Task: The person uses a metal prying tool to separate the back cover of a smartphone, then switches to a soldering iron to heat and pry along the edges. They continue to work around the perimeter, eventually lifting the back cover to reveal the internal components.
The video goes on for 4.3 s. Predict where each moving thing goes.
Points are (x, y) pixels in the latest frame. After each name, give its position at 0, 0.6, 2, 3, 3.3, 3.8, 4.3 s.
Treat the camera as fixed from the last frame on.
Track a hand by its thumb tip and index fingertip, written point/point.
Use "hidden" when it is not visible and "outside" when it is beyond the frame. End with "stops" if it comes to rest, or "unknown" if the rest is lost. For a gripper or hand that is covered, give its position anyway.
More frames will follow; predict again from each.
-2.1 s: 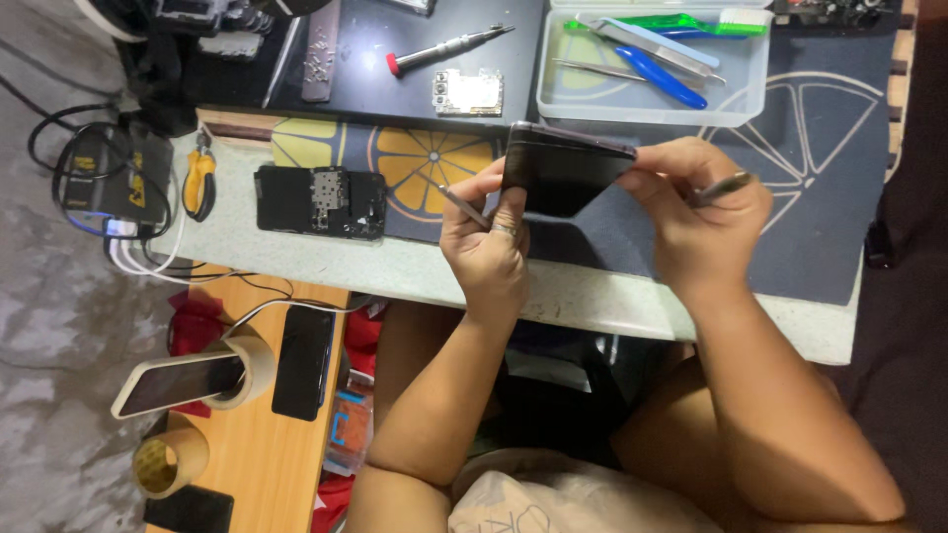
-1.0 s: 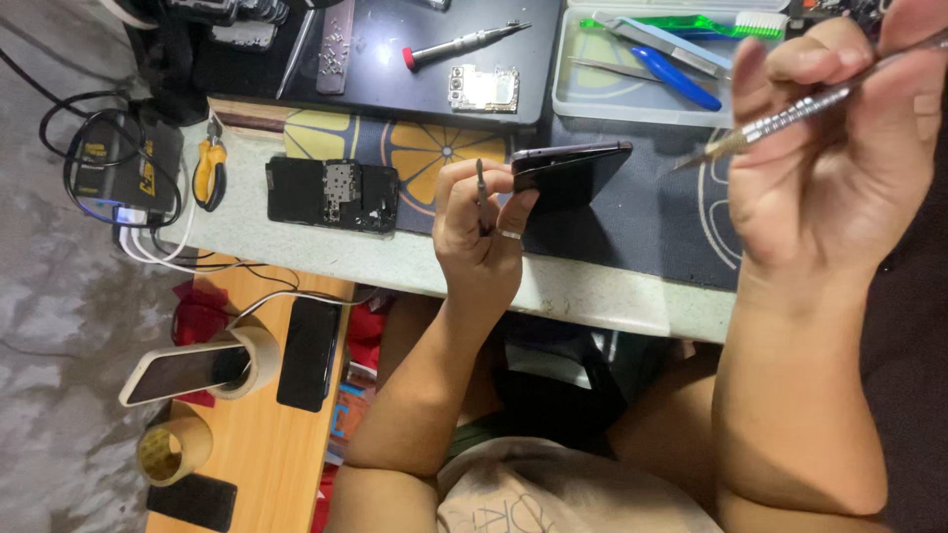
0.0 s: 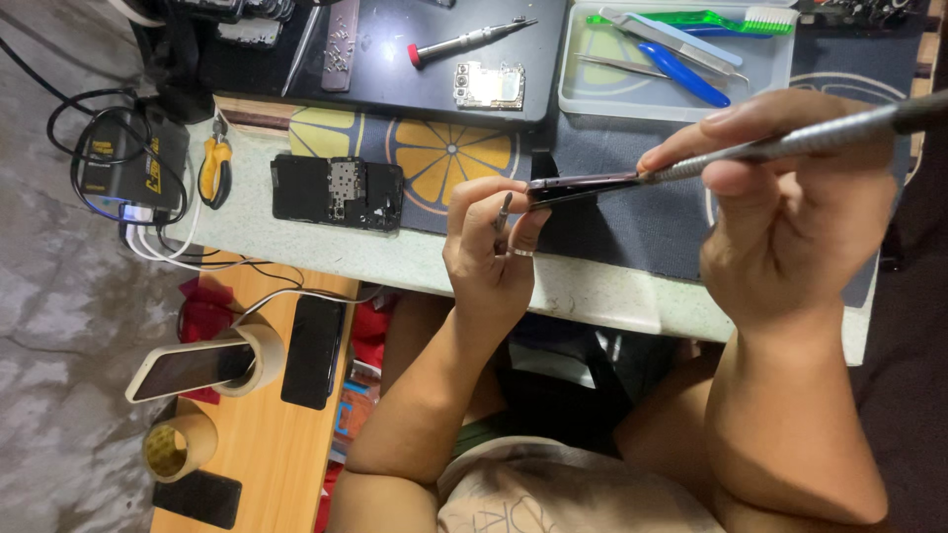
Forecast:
purple-framed smartphone with loose screen: (584, 188) (568, 168) (585, 190) (544, 161) (530, 164) (528, 153) (536, 184)
long silver knurled craft knife: (800, 141) (784, 83) (755, 89) (728, 79) (699, 81) (697, 98) (594, 155)
thin metal prying tool: (502, 222) (488, 202) (502, 201) (462, 193) (446, 194) (452, 187) (437, 205)
left hand: (541, 206)/(527, 198) (530, 191)/(513, 188) (538, 200)/(527, 197) (511, 188)/(494, 187) (493, 188)/(477, 178) (487, 178)/(483, 172) (474, 199)/(464, 193)
right hand: (726, 173)/(733, 131) (656, 113)/(669, 107) (687, 119)/(700, 126) (656, 116)/(655, 105) (633, 119)/(629, 101) (576, 140)/(608, 118) (554, 180)/(563, 161)

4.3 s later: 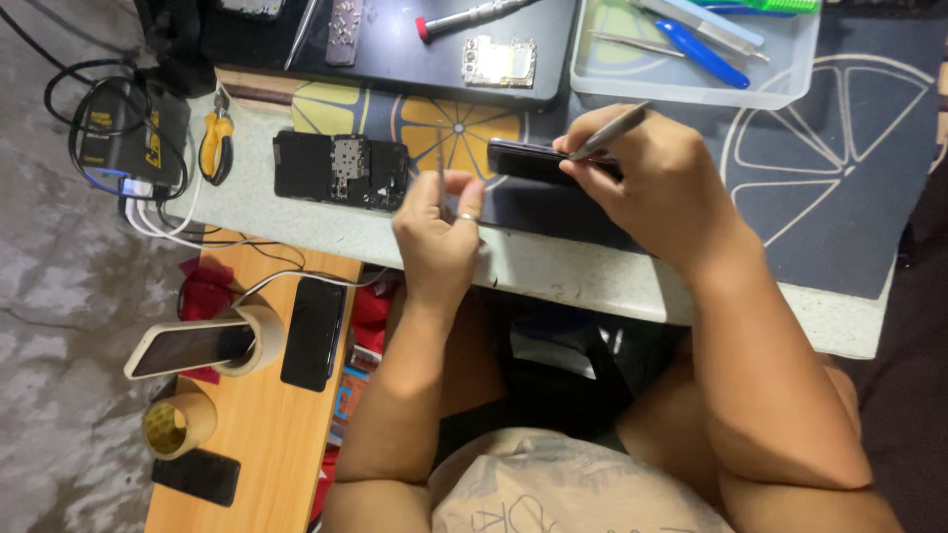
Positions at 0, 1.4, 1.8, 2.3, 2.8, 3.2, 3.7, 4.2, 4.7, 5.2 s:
purple-framed smartphone with loose screen: (545, 164) (562, 173) (573, 172) (576, 173) (580, 174) (581, 173) (581, 180) (563, 173) stops
long silver knurled craft knife: (607, 135) (673, 89) (710, 86) (741, 89) (771, 96) (781, 101) (759, 98) (755, 89) (761, 84) (803, 72)
thin metal prying tool: (441, 185) (509, 217) (507, 231) (504, 233) (504, 233) (513, 242) (515, 272) (506, 275) (530, 272) (512, 249)
left hand: (480, 180)/(470, 173) (494, 182)/(507, 159) (498, 179)/(508, 159) (500, 176)/(508, 159) (503, 176)/(508, 159) (503, 177)/(506, 161) (541, 208)/(512, 197) (525, 206)/(500, 200) (524, 217)/(511, 206) (520, 208)/(505, 194)
right hand: (564, 160)/(575, 140) (602, 149)/(608, 130) (629, 145)/(638, 134) (654, 140)/(669, 135) (684, 136)/(696, 124) (678, 148)/(692, 134) (673, 149)/(680, 133) (654, 130)/(665, 123) (658, 136)/(670, 126) (751, 82)/(742, 100)

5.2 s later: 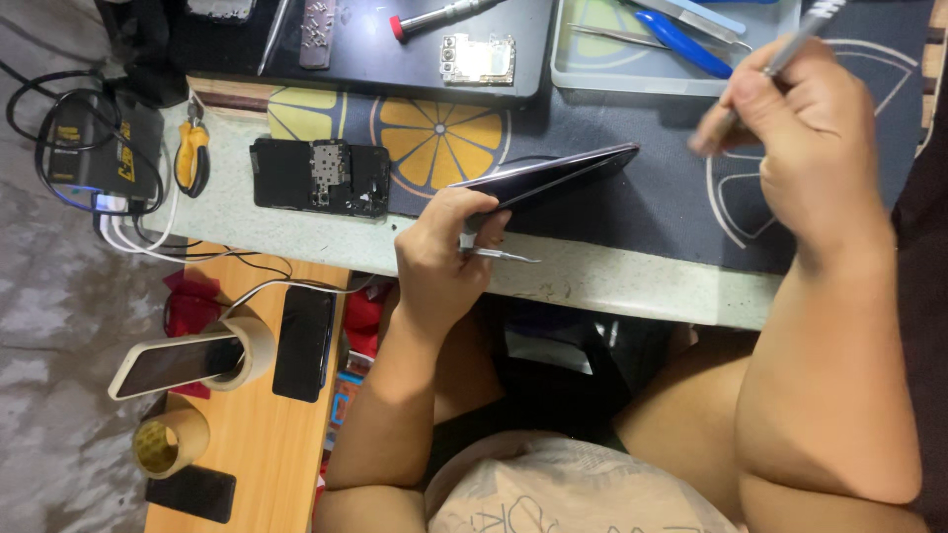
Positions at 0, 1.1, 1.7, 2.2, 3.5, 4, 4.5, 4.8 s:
purple-framed smartphone with loose screen: (542, 176) (511, 167) (510, 185) (602, 106) (665, 86) (647, 93) (631, 134) (628, 138)
long silver knurled craft knife: (778, 62) (674, 69) stops
thin metal prying tool: (495, 255) (431, 222) (401, 203) (479, 148) (541, 145) (514, 169) (501, 155) (498, 148)
left hand: (501, 212)/(483, 199) (479, 192)/(460, 186) (466, 180)/(453, 198) (555, 206)/(526, 39) (601, 203)/(581, 80) (582, 214)/(580, 87) (578, 223)/(581, 95) (574, 224)/(577, 95)
right hand: (728, 73)/(720, 92) (525, 246)/(493, 166) (513, 236)/(492, 155) (533, 202)/(588, 101) (632, 159)/(593, 83) (596, 197)/(607, 112) (575, 228)/(596, 134) (564, 229)/(601, 124)

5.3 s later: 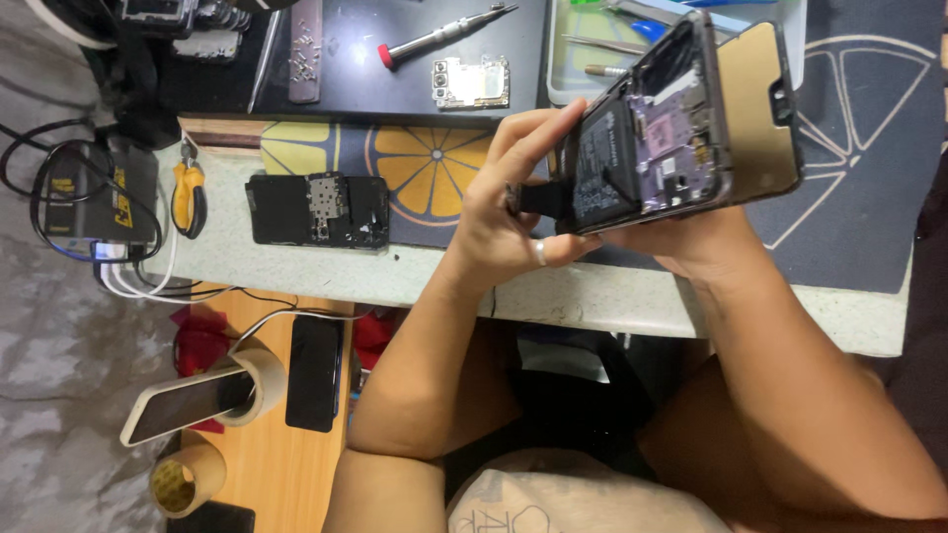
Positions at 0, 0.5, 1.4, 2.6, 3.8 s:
purple-framed smartphone with loose screen: (659, 130) (664, 112) (648, 103) (615, 103) (712, 76)
thin metal prying tool: (512, 200) (523, 197) (528, 223) (575, 298) hidden
left hand: (601, 241)/(578, 110) (609, 233)/(569, 111) (594, 200)/(571, 133) (594, 229)/(613, 214) (550, 162)/(523, 122)
right hand: (607, 233)/(602, 131) (627, 205)/(622, 117) (731, 84)/(619, 104) (678, 100)/(580, 99) (703, 164)/(666, 44)

